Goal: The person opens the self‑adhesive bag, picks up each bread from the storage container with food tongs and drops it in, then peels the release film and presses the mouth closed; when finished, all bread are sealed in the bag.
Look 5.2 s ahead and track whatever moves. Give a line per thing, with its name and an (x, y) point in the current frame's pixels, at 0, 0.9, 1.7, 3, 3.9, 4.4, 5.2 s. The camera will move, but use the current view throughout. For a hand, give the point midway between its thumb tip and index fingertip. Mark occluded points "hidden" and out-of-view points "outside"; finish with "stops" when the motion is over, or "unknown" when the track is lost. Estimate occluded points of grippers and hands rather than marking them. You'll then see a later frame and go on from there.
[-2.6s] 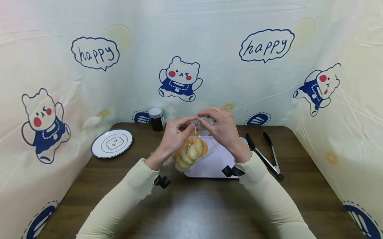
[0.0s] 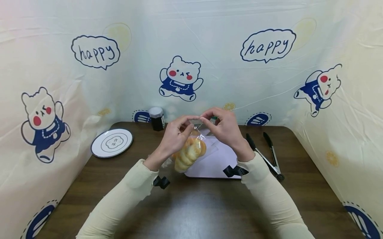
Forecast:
thin clear release film strip: hidden hidden hidden (205, 117) (207, 115) (210, 115) (219, 112)
left hand: (191, 122) (189, 123) (192, 122) (193, 121) (190, 120) (186, 120) (180, 117)
right hand: (195, 119) (194, 120) (197, 116) (201, 114) (206, 109) (214, 105) (232, 102)

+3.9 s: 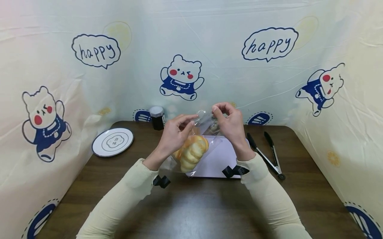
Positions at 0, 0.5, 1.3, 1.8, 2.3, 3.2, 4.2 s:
clear self-adhesive bag of bread: (192, 147) (193, 144) (189, 142) (184, 141) (179, 140) (173, 136) (174, 135)
thin clear release film strip: (208, 115) (211, 115) (220, 112) (229, 110) (238, 109) (246, 112) (252, 112)
left hand: (191, 120) (187, 120) (180, 117) (172, 116) (164, 113) (151, 107) (152, 106)
right hand: (207, 108) (215, 105) (233, 101) (247, 100) (258, 101) (269, 106) (278, 104)

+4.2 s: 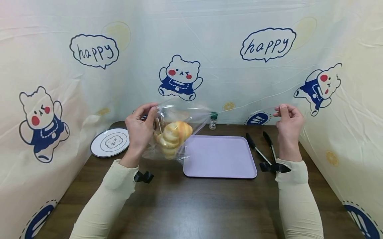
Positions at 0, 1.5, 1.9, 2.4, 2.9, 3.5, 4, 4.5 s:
clear self-adhesive bag of bread: (173, 135) (160, 138) (159, 138) (159, 138) (161, 138) (161, 138) (163, 139) (168, 141)
thin clear release film strip: (250, 112) (268, 163) (269, 162) (271, 162) hidden hidden hidden hidden
right hand: (277, 104) (260, 144) (262, 144) (264, 146) (265, 145) (263, 137) (256, 133) (229, 131)

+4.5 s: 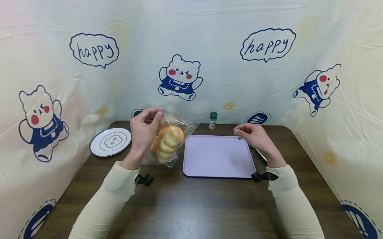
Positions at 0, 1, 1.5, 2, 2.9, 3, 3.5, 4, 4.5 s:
clear self-adhesive bag of bread: (168, 140) (178, 142) (187, 136) (190, 138) (198, 138) stops
left hand: (157, 111) (164, 114) (159, 114) (160, 114) (167, 123) (166, 122) (166, 122) (163, 115) (167, 120)
right hand: (229, 131) (205, 125) (214, 120) (216, 118) stops

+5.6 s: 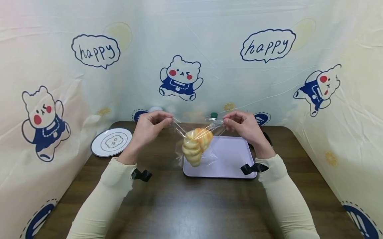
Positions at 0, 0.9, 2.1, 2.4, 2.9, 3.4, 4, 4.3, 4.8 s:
clear self-adhesive bag of bread: (196, 142) (195, 140) (198, 139) (203, 143) (210, 144) (207, 147) (207, 146) stops
left hand: (166, 118) (163, 123) (165, 125) (171, 126) (183, 128) (199, 129) (194, 134) (188, 136) (183, 139)

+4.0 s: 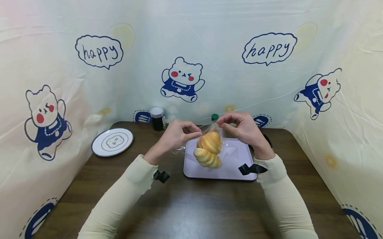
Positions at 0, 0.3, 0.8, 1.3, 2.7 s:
clear self-adhesive bag of bread: (208, 147) (210, 145) (208, 145) (210, 145) (197, 142)
left hand: (195, 135) (189, 137) (184, 140) (184, 144) (172, 126)

